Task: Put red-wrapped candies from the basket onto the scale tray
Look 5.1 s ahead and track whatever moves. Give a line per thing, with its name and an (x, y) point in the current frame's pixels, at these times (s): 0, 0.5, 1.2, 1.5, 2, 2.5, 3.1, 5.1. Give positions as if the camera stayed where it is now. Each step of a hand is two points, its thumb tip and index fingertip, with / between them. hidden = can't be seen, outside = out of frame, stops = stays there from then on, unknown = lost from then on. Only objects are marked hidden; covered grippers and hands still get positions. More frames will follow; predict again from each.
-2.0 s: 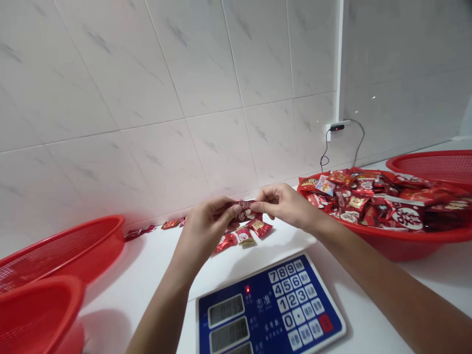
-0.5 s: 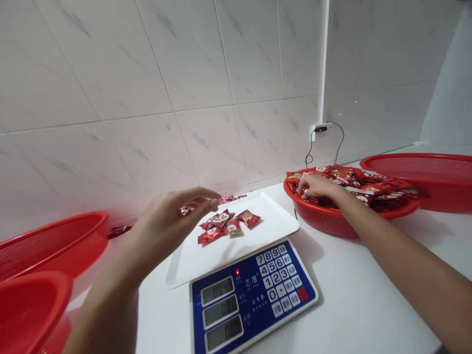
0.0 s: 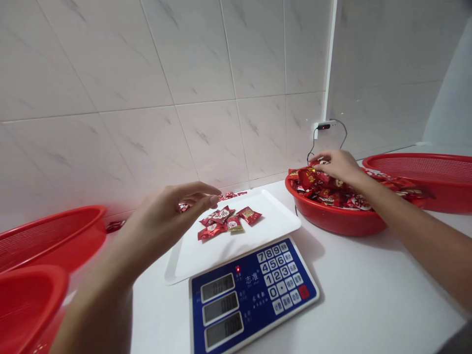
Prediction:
large red packet with gold print: (310, 179) (232, 192) (242, 214) (242, 214) (242, 214) (242, 214) (242, 214) hidden
dark red candy packet with cream label: hidden (254, 197) (283, 172) (284, 173) (283, 173) (283, 175) (288, 170) (254, 208)
left hand: (220, 198)/(221, 201) (235, 190)/(228, 186) (219, 194)/(214, 193) (210, 182)/(208, 180) (212, 183)/(211, 182) (204, 192)/(201, 189) (215, 188)/(209, 187) (187, 220)/(178, 207)
right hand: (314, 166)/(310, 162) (241, 177)/(237, 170) (269, 154)/(267, 148) (268, 154)/(268, 148) (268, 154)/(267, 149) (268, 156)/(267, 150) (275, 152)/(274, 145) (238, 196)/(235, 191)

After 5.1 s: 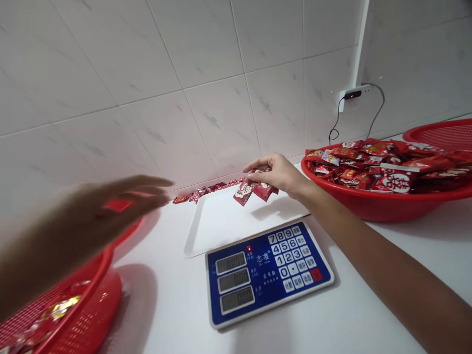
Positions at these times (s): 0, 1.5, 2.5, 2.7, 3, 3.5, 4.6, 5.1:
dark red candy packet with cream label: (263, 190) (272, 199) (261, 187) (254, 195) (244, 208) stops
dark red candy packet with cream label: hidden hidden hidden hidden (262, 183) (262, 183) (265, 201) (265, 201)
dark red candy packet with cream label: (244, 191) (241, 192) (247, 200) (249, 182) (243, 187) (235, 181) (218, 172) (197, 152)
left hand: (194, 201)/(188, 189) (237, 191)/(236, 199) (256, 190)/(252, 195) (262, 189)/(260, 203) (249, 190)/(242, 205) (241, 184)/(231, 200) (226, 180)/(219, 189) (202, 165)/(202, 174)
right hand: (247, 178)/(243, 173) (249, 190)/(253, 192) (245, 163)/(238, 161) (240, 160)/(232, 162) (249, 164)/(240, 171) (246, 165)/(249, 178) (242, 167)/(243, 160) (363, 153)/(359, 151)

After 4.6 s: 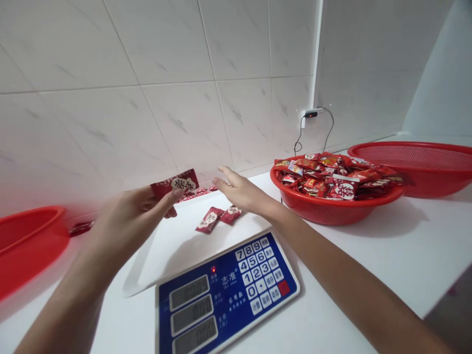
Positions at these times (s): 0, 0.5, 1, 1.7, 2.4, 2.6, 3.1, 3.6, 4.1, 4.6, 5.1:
dark red candy packet with cream label: (176, 185) (130, 161) (85, 165) hidden hidden (40, 158) hidden hidden hidden hidden hidden
red and gold candy packet: hidden hidden (318, 152) (214, 206) stops
red triangular candy packet: hidden hidden hidden hidden hidden hidden (286, 163) (186, 191) (186, 225) stops
left hand: (185, 195)/(178, 204) (151, 179)/(150, 189) (140, 175)/(147, 173) (109, 170)/(123, 171) (129, 173)/(137, 169) (117, 173)/(119, 172) (117, 173)/(131, 173) (119, 171)/(128, 175) (126, 173)/(136, 173) (148, 177)/(157, 177) (156, 180)/(165, 178)
right hand: (207, 179)/(210, 171) (320, 167)/(317, 165) (317, 148)/(320, 154) (232, 168)/(226, 166) (300, 155)/(292, 145) (304, 146)/(299, 140) (283, 169)/(285, 167) (202, 185)/(185, 189) (225, 151)/(205, 132) (214, 162)/(195, 149) (210, 169)/(194, 159)

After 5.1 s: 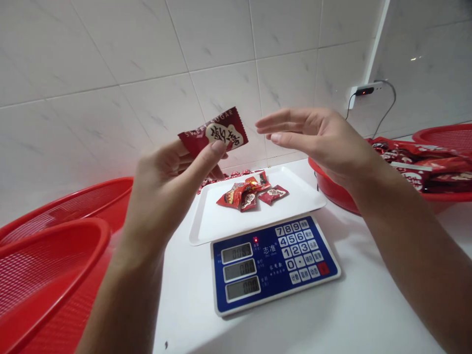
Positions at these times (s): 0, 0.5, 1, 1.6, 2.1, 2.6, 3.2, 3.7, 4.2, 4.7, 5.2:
dark red candy packet with cream label: (215, 135) (253, 150) (266, 190) (267, 195) (267, 195) (265, 194) (334, 128) hidden hidden hidden hidden
long red candy packet: hidden hidden hidden hidden hidden hidden hidden hidden (364, 174) (351, 131) (269, 174)
left hand: (227, 145)/(231, 145) (254, 165)/(249, 178) (242, 167)/(234, 177) (244, 165)/(235, 177) (246, 166)/(238, 178) (249, 168)/(239, 180) (236, 158)/(229, 174) (235, 162)/(230, 176) (240, 166)/(235, 177) (231, 159)/(228, 173) (222, 155)/(218, 169)
right hand: (269, 139)/(255, 128) (239, 156)/(243, 166) (257, 184)/(261, 188) (262, 164)/(259, 157) (267, 202)/(261, 195) (267, 204)/(263, 199) (333, 138)/(324, 140) (357, 174)/(349, 175) (368, 178)/(358, 175) (340, 121)/(342, 122) (263, 175)/(260, 175)

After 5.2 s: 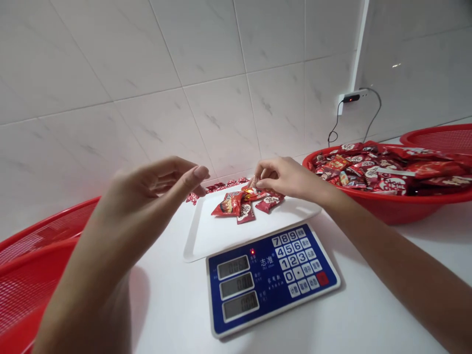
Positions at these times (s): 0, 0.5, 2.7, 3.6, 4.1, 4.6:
long red candy packet: (260, 187) (266, 212) hidden hidden hidden hidden
left hand: (212, 171)/(210, 184) (221, 171)/(220, 183) (229, 176)/(224, 190) (229, 176)/(225, 191) (232, 177)/(230, 192) (237, 178)/(232, 193)
right hand: (257, 186)/(254, 186) (267, 148)/(265, 152) unknown

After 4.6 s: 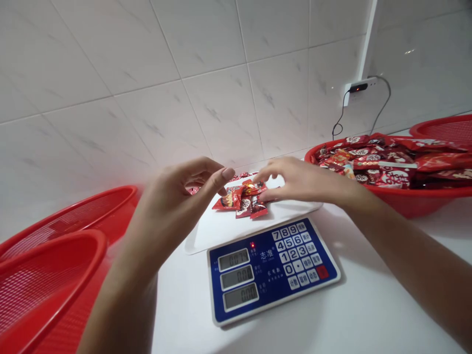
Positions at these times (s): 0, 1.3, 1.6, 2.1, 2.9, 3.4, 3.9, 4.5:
dark red candy packet with cream label: (273, 194) (273, 194) (273, 194) (273, 194) (273, 194) (273, 194) (275, 195) (307, 159)
pale pink and orange packet: hidden (351, 170) (347, 167) (319, 122) (256, 212) stops
left hand: (236, 171)/(231, 186) (246, 179)/(239, 188) (242, 177)/(236, 186) (231, 173)/(227, 184) stops
right hand: (261, 195)/(255, 187) (365, 179)/(365, 181) (347, 176)/(352, 177) (329, 127)/(337, 124) (283, 117)/(280, 108) (273, 169)/(263, 166) (280, 199)/(274, 198) (318, 162)/(316, 160)

